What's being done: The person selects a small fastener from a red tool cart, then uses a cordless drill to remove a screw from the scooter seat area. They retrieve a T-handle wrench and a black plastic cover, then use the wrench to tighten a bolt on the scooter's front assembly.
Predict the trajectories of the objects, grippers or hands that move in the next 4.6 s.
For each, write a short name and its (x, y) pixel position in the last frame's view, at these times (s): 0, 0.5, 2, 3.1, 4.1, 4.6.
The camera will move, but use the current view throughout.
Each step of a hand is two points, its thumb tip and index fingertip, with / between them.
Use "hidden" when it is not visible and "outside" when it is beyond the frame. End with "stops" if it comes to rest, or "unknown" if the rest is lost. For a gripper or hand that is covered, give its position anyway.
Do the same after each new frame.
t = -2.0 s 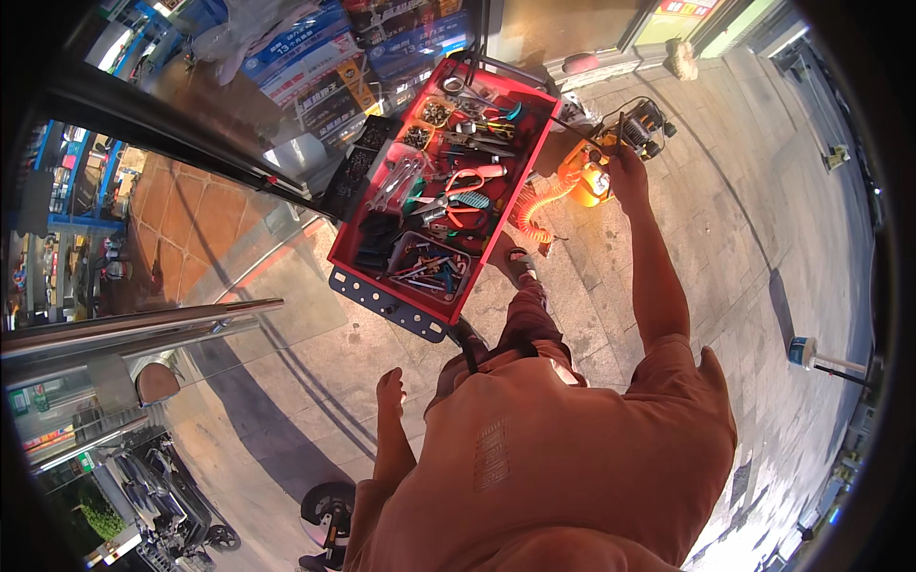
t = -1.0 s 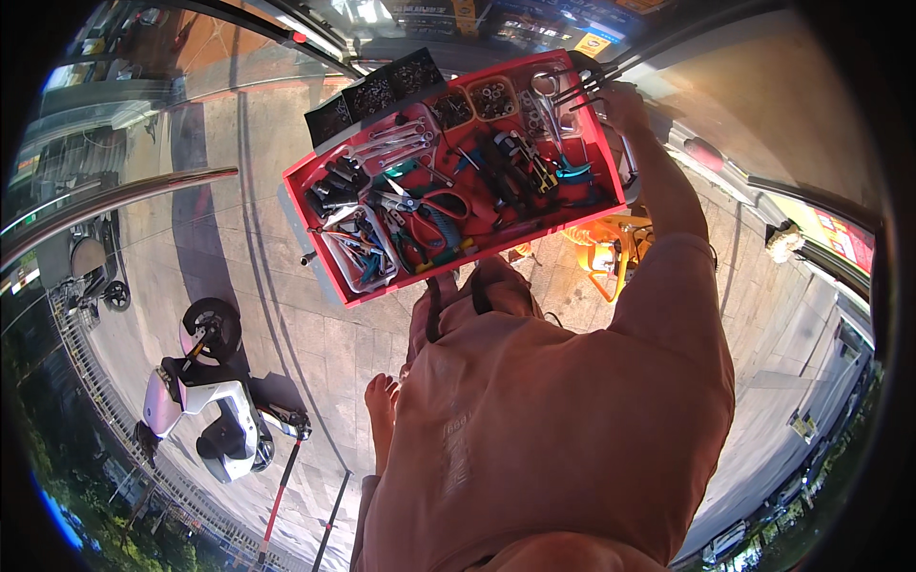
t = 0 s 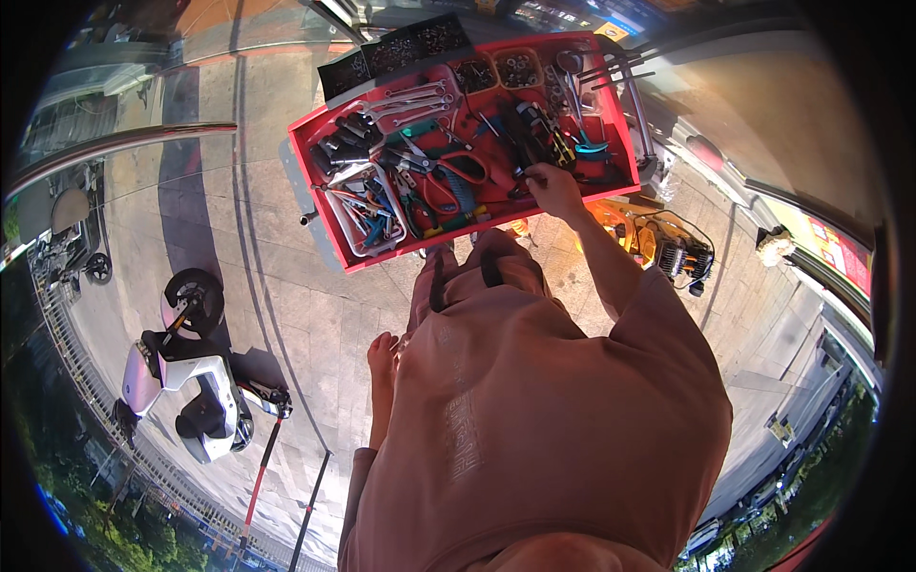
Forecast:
left hand: (385, 332)/(387, 331) (386, 336)/(387, 334) (517, 353)/(499, 352) (518, 350)/(520, 353) (492, 343)/(493, 346) (491, 341)/(491, 343)
right hand: (533, 178)/(533, 169) (590, 168)/(589, 163) (566, 139)/(570, 136) (479, 156)/(479, 147) (551, 99)/(556, 94) (553, 100)/(559, 96)

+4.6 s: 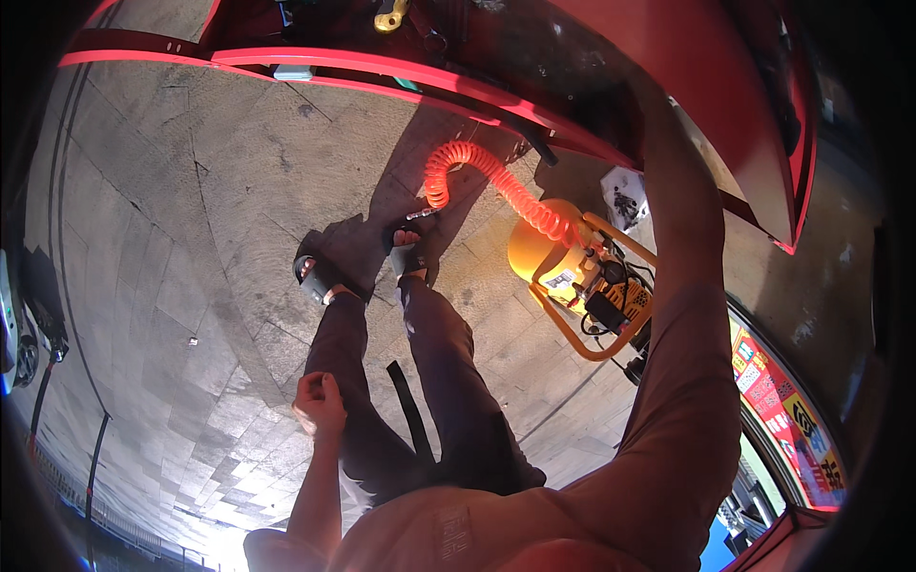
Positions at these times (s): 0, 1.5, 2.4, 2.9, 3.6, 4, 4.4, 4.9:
black L-shaped hex key: hidden (614, 219) (360, 433) (406, 444) (382, 493) outside outside (170, 400)
left hand: (328, 376)/(326, 379) (379, 394)/(378, 394) (364, 447)/(364, 425) (414, 448)/(407, 429) (388, 515)/(410, 499) outside/(432, 568) outside (201, 470)/(203, 455)
right hand: (631, 50)/(635, 53) (645, 249)/(643, 240) (466, 411)/(462, 402) (467, 406)/(464, 395) (381, 497)/(362, 474) outside/(352, 558) outside (166, 446)/(146, 376)

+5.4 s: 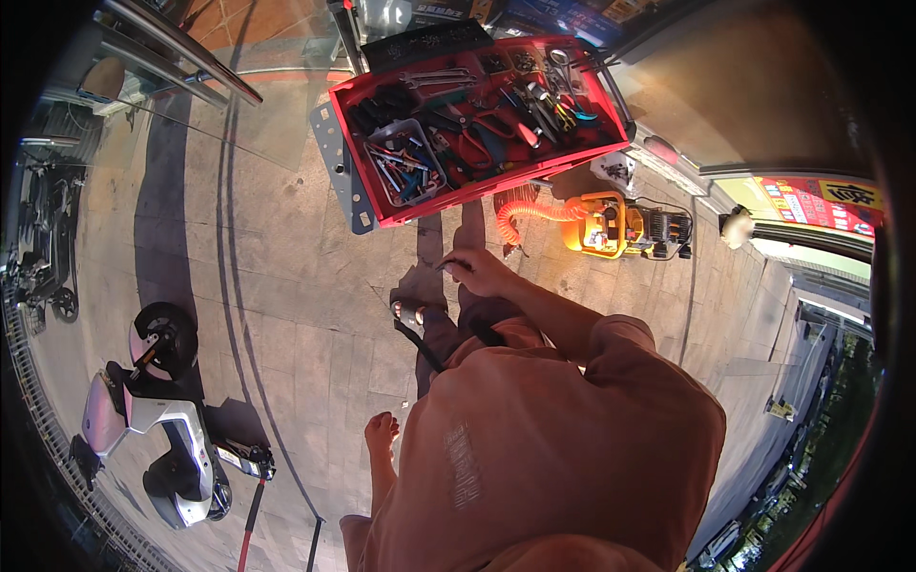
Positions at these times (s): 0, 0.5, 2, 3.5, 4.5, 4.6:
black L-shaped hex key: (452, 263) (502, 224) (201, 227) (57, 279) (108, 436) (111, 447)
left hand: (391, 418)/(393, 417) (400, 404)/(402, 402) (204, 332)/(209, 329) (88, 349)/(92, 348) (139, 499)/(142, 499) (147, 510)/(150, 509)
right hand: (451, 268)/(444, 262) (496, 229)/(493, 229) (193, 233)/(198, 233) (55, 292)/(58, 290) (108, 436)/(109, 433) (115, 454)/(117, 452)

